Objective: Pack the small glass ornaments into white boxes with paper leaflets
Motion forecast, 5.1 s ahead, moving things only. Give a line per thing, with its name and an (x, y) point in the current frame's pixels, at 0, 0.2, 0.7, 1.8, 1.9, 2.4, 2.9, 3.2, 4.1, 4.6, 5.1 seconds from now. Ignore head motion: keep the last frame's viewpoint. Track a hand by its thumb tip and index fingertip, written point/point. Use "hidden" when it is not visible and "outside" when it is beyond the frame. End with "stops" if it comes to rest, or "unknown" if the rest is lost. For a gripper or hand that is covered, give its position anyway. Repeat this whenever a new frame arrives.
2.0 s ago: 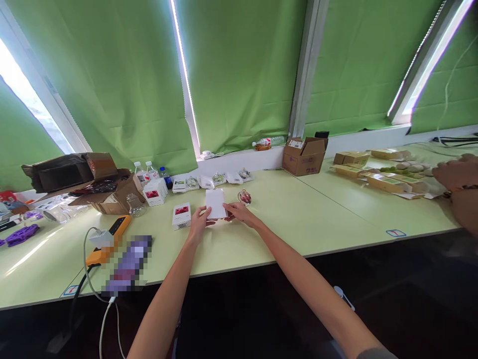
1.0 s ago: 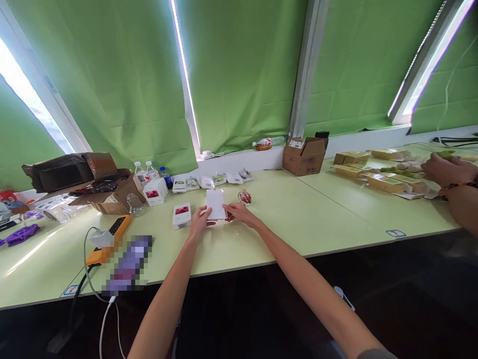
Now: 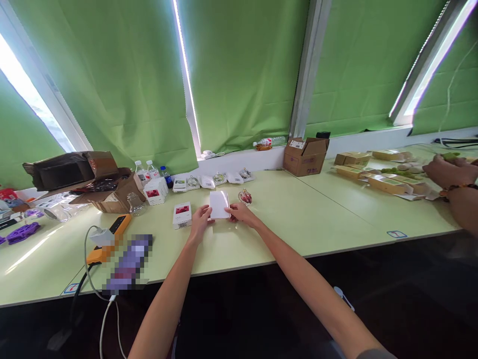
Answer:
white printed outer box with red picture: (182, 213) (182, 213) (182, 213) (182, 209) (186, 204) (200, 200) (210, 204) (212, 201) (201, 202) stops
left hand: (212, 208)/(211, 206) (214, 209)/(213, 207) (216, 209)/(215, 208) (192, 215)/(184, 208) (192, 209)/(184, 204) (186, 204)/(193, 202) (196, 203)/(205, 202) (200, 204)/(204, 203) (196, 205)/(201, 207) stops
right hand: (224, 210)/(227, 215) (225, 210)/(227, 214) (226, 210)/(227, 212) (229, 206)/(228, 211) (229, 206)/(229, 211) (223, 209)/(223, 207) (221, 211)/(224, 209) (221, 207)/(222, 204) (229, 211)/(232, 218) (226, 211)/(230, 217) (224, 214)/(225, 205)

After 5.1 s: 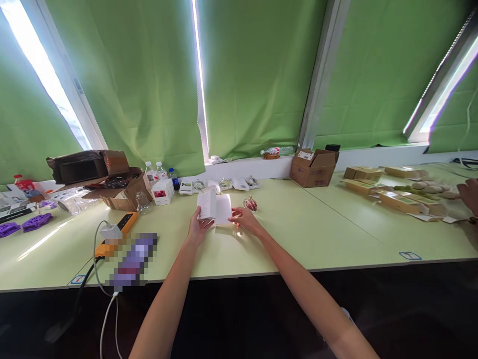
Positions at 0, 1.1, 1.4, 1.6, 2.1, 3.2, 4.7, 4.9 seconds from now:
plain white inner box with folding lid: (223, 209) (224, 212) (225, 210) (226, 210) (225, 211) (229, 211) (236, 194) (237, 195)
white printed outer box with red picture: (207, 204) (209, 204) (203, 204) (205, 205) (205, 211) (206, 212) (216, 220) (217, 222)
left hand: (201, 208)/(205, 209) (203, 207)/(206, 208) (198, 207)/(200, 209) (203, 210)/(199, 210) (203, 216)/(201, 213) (205, 208)/(205, 207) (215, 218)/(216, 210) (217, 220)/(218, 210)
right hand: (229, 220)/(230, 211) (228, 218)/(229, 214) (230, 216)/(231, 212) (230, 216)/(231, 211) (230, 217)/(231, 211) (231, 215)/(230, 209) (240, 201)/(240, 198) (240, 202)/(239, 199)

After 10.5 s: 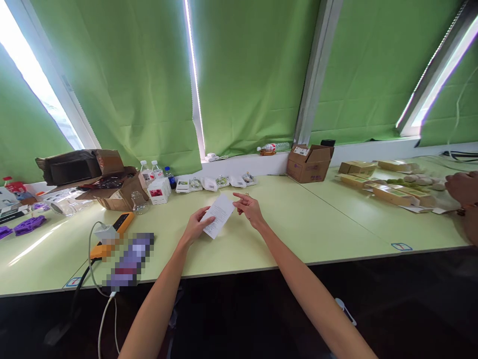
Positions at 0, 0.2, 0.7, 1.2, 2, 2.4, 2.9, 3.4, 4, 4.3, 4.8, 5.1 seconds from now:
right hand: (235, 204)/(233, 196) (234, 204)/(231, 200) (233, 205)/(231, 199) (233, 205)/(231, 197) (232, 206)/(230, 200) (231, 207)/(229, 203) stops

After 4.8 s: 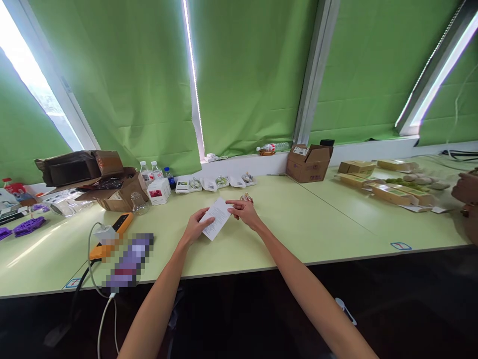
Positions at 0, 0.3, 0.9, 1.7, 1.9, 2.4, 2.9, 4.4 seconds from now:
right hand: (229, 210)/(225, 203) (228, 211)/(225, 203) (228, 212)/(225, 204) (229, 212)/(225, 205) (228, 212)/(225, 205) (230, 210)/(227, 206) (228, 212)/(225, 208) (223, 218)/(222, 217)

